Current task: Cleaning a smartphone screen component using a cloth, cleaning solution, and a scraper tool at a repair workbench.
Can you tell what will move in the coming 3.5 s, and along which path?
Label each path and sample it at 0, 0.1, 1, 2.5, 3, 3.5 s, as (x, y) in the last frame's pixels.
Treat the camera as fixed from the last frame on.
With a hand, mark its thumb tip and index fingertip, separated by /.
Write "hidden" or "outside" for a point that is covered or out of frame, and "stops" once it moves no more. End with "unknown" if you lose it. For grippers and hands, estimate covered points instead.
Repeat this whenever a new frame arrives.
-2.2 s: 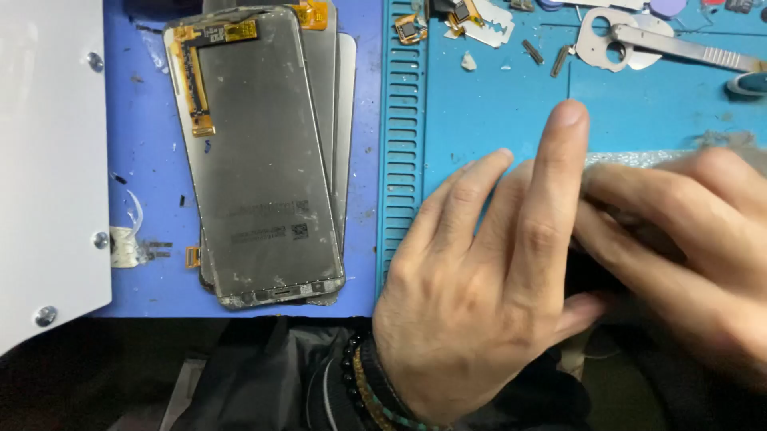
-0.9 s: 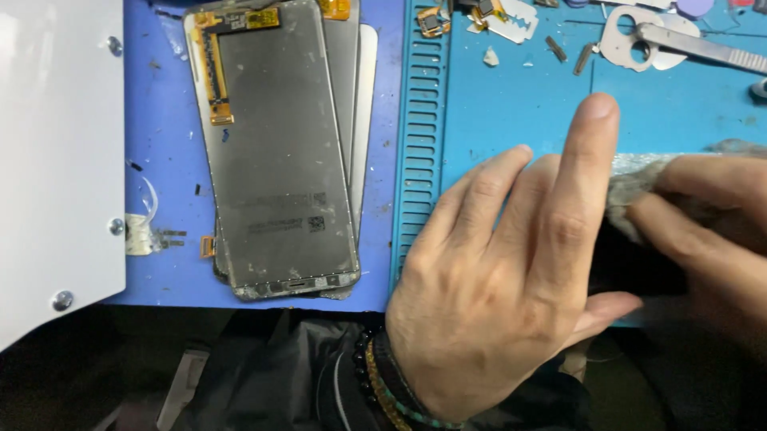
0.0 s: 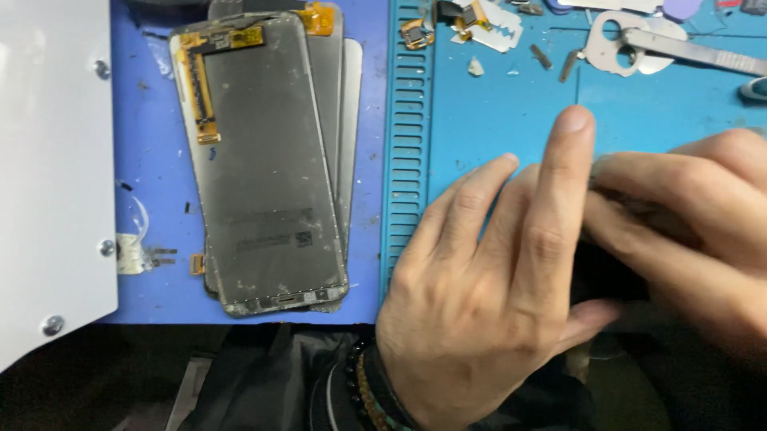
grey cleaning cloth: (659, 220) (674, 211) (648, 235) hidden outside hidden
left hand: (661, 279)/(562, 135) (647, 284)/(560, 141) (647, 281)/(558, 134) (691, 309)/(657, 137) (682, 327)/(678, 143) (620, 320)/(599, 110)
right hand: (591, 239)/(566, 206) (615, 227)/(602, 204) (625, 250)/(585, 229) unknown

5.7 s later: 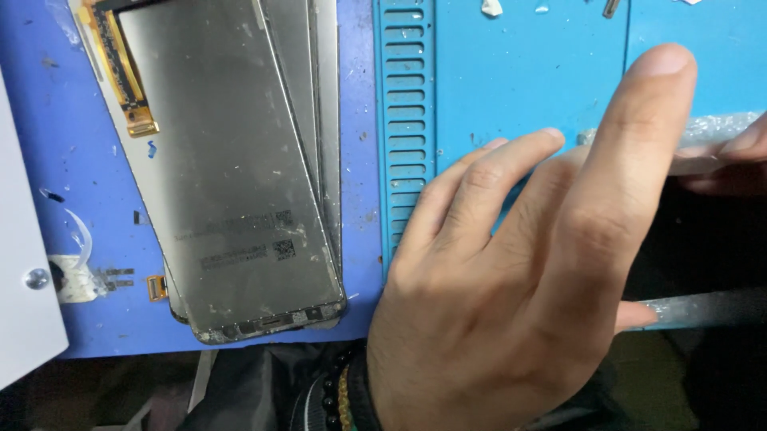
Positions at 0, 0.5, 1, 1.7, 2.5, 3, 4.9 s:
left hand: (643, 298)/(595, 121) (655, 308)/(626, 134) (673, 311)/(667, 134) (685, 315)/(695, 130) (690, 304)/(676, 161) (710, 288)/(682, 122) (708, 197)/(715, 124)

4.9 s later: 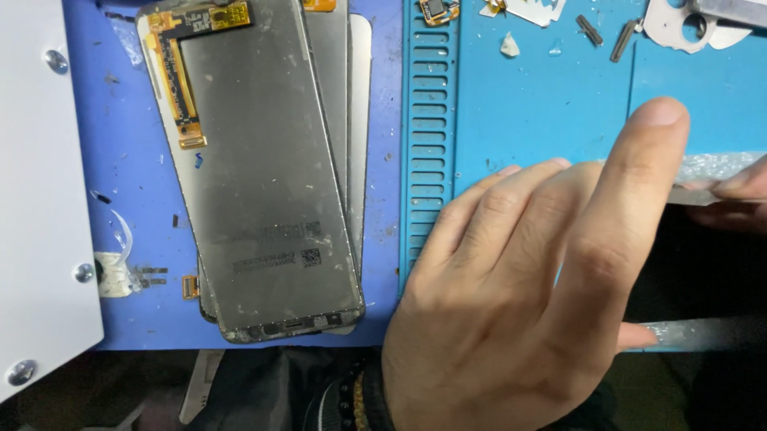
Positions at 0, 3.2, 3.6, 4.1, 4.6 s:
left hand: (683, 205)/(670, 137) (681, 201)/(672, 139) (688, 328)/(750, 106) (654, 222)/(688, 117) (660, 219)/(696, 120)

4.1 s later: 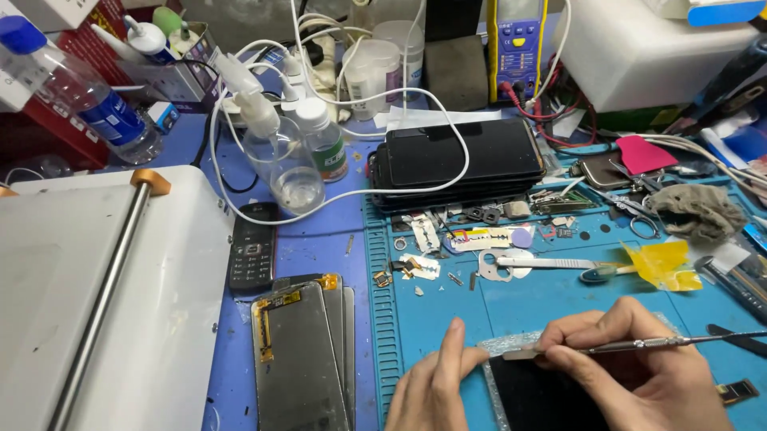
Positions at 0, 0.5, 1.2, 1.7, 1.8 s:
thin metal scraper tool: (635, 345) (633, 360) (639, 372) (650, 357) (635, 353)
left hand: (490, 376)/(461, 329) (491, 374)/(464, 330) (494, 380)/(465, 333) (506, 408)/(462, 339) outside/(458, 338)
right hand: (555, 364)/(576, 361) (554, 374)/(582, 371) (554, 381)/(584, 376) (578, 373)/(601, 347) (582, 372)/(608, 323)

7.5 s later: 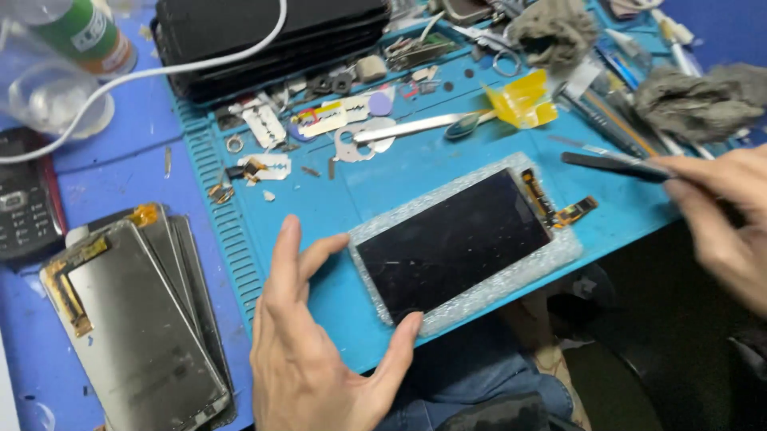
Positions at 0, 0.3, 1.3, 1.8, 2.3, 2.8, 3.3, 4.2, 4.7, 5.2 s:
grey cleaning cloth: (701, 103) (701, 103) (605, 228) (595, 216) (587, 207) (456, 239) (460, 232) (437, 210) (442, 231) (448, 241)
thin metal scraper tool: (635, 160) (596, 181) (596, 181) hidden hidden hidden hidden hidden hidden hidden
left hand: (412, 322)/(287, 229) (421, 329)/(296, 239) (385, 319)/(246, 245) (385, 317)/(251, 246) (384, 304)/(259, 230) (397, 304)/(258, 225) (397, 289)/(289, 222) (391, 284)/(248, 221) (380, 272)/(244, 223) (372, 278)/(249, 226)
right hand: (678, 186)/(665, 158) (678, 172)/(695, 137) (589, 117)/(570, 130) unknown

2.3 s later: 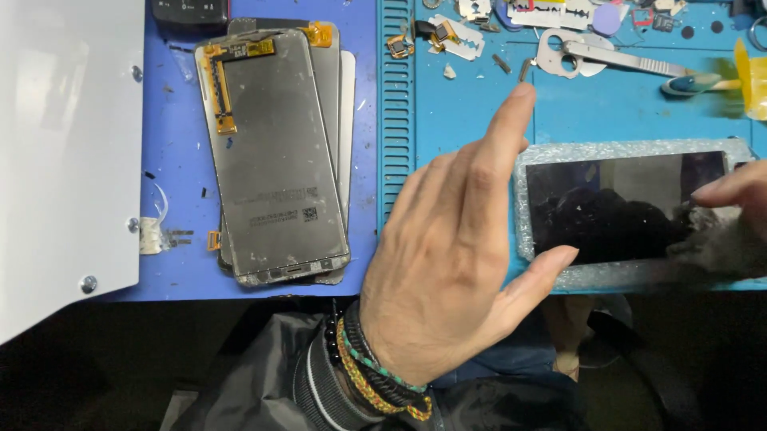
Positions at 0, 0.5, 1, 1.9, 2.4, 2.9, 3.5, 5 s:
grey cleaning cloth: (721, 245) (604, 218) (606, 213) (604, 180) (601, 203) (602, 216) (584, 203) (595, 197)
left hand: (564, 248)/(518, 107) (555, 255)/(501, 104) (554, 241)/(511, 118) (560, 232)/(499, 93) (552, 215)/(496, 93) (545, 218)/(498, 99) (525, 212)/(488, 101) (548, 239)/(493, 105)
right hand: (718, 197)/(701, 184) (597, 247)/(587, 180) (578, 227)/(562, 183) (567, 205)/(572, 165) (566, 210)/(573, 165) (563, 228)/(577, 187) (542, 207)/(518, 185) (566, 209)/(581, 180)

